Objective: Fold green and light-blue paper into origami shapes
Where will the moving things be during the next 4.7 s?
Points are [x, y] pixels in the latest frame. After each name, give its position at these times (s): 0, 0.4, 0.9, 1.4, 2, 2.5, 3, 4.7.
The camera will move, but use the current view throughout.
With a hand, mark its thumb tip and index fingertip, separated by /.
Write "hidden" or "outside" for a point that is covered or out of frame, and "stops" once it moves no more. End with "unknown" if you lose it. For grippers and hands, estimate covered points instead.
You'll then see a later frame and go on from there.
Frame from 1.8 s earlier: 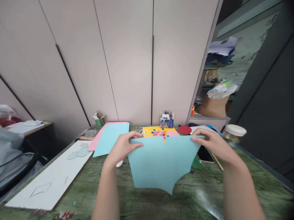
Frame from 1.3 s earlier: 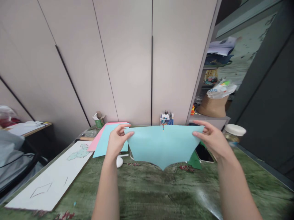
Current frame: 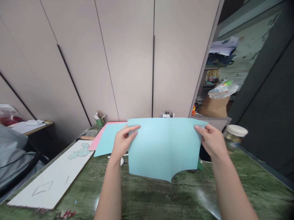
light-blue paper piece: [150, 149] [148, 145] [149, 147] [148, 147] [148, 147] [145, 137] [142, 138] [145, 124]
light-blue paper piece: [187, 145] [186, 146] [187, 147] [187, 146] [187, 147] [185, 140] [181, 142] [188, 124]
left hand: [138, 131]/[140, 127] [138, 133]/[136, 121] [139, 134]/[136, 121] [139, 134]/[135, 121] [138, 133]/[135, 121] [134, 132]/[130, 119] [134, 130]/[134, 126] [141, 137]/[137, 120]
right hand: [195, 127]/[195, 125] [199, 125]/[199, 123] [200, 126]/[201, 125] [200, 126]/[200, 125] [200, 126]/[199, 124] [202, 125]/[202, 125] [198, 125]/[194, 124] [202, 124]/[203, 124]

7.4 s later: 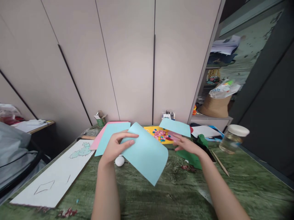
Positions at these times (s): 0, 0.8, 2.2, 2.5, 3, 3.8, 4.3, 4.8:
light-blue paper piece: [143, 152] [161, 126] [164, 151] [165, 152] [173, 129] [174, 155] [174, 157] [174, 159]
left hand: [135, 140]/[137, 137] [144, 138]/[149, 132] [163, 138]/[162, 132] [163, 137]/[160, 131] [171, 140]/[171, 134] [164, 143]/[162, 131] stops

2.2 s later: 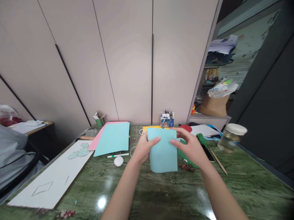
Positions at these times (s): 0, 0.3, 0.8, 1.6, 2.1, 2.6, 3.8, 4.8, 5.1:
light-blue paper piece: [163, 150] [163, 151] [171, 128] [172, 154] [172, 156] [172, 158] [172, 160] stops
left hand: [161, 138]/[160, 132] [161, 137]/[159, 130] [168, 140]/[169, 133] [162, 142]/[160, 131] [162, 143]/[160, 131] [162, 143]/[158, 132] [161, 145]/[162, 133] [161, 147]/[163, 133] [161, 147]/[163, 133]
right hand: [171, 139]/[171, 129] [171, 139]/[173, 140] [167, 141]/[166, 140] [177, 139]/[175, 138] [177, 139]/[175, 139] [178, 139]/[175, 139] [182, 137]/[180, 138] stops

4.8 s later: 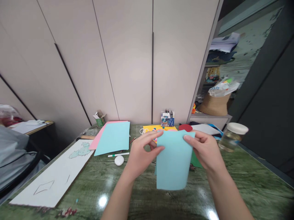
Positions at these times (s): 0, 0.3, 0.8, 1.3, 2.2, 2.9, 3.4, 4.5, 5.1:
light-blue paper piece: [174, 159] [174, 159] [174, 159] [175, 158] [173, 155] [172, 157] [170, 152] [167, 146] [167, 145]
left hand: [161, 147]/[163, 132] [161, 147]/[163, 132] [162, 147]/[164, 132] [162, 148]/[165, 133] [159, 150]/[162, 129] [158, 151]/[161, 128] [159, 149]/[159, 127] [156, 145]/[154, 123] [156, 144]/[153, 121]
right hand: [183, 137]/[182, 139] [183, 137]/[182, 138] [183, 137]/[182, 138] [185, 136]/[185, 140] [186, 134]/[189, 138] [187, 133]/[188, 138] [183, 133]/[185, 139] [179, 132]/[180, 137] [179, 133]/[179, 136]

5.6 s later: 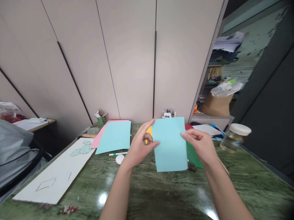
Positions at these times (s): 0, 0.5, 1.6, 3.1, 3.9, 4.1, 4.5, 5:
light-blue paper piece: [170, 144] [171, 142] [170, 141] [171, 134] [168, 132] [167, 131] [167, 131] [167, 127]

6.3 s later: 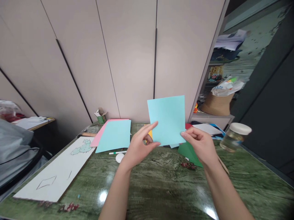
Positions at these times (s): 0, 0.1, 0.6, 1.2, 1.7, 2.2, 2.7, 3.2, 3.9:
light-blue paper piece: [168, 121] [168, 121] [166, 120] [166, 121] [164, 120] [164, 121] [169, 136] [166, 142] [165, 150]
left hand: [158, 142]/[158, 122] [158, 142]/[157, 122] [157, 141]/[156, 121] [154, 138]/[155, 120] [154, 140]/[154, 120] [155, 144]/[155, 122] [157, 155]/[165, 137] [159, 150]/[166, 135] [160, 155]/[168, 135]
right hand: [181, 133]/[184, 138] [181, 133]/[183, 138] [181, 134]/[183, 140] [180, 136]/[184, 140] [180, 135]/[180, 137] [181, 135]/[178, 135] [177, 136]/[177, 141] [177, 135]/[182, 141] [178, 135]/[183, 139]

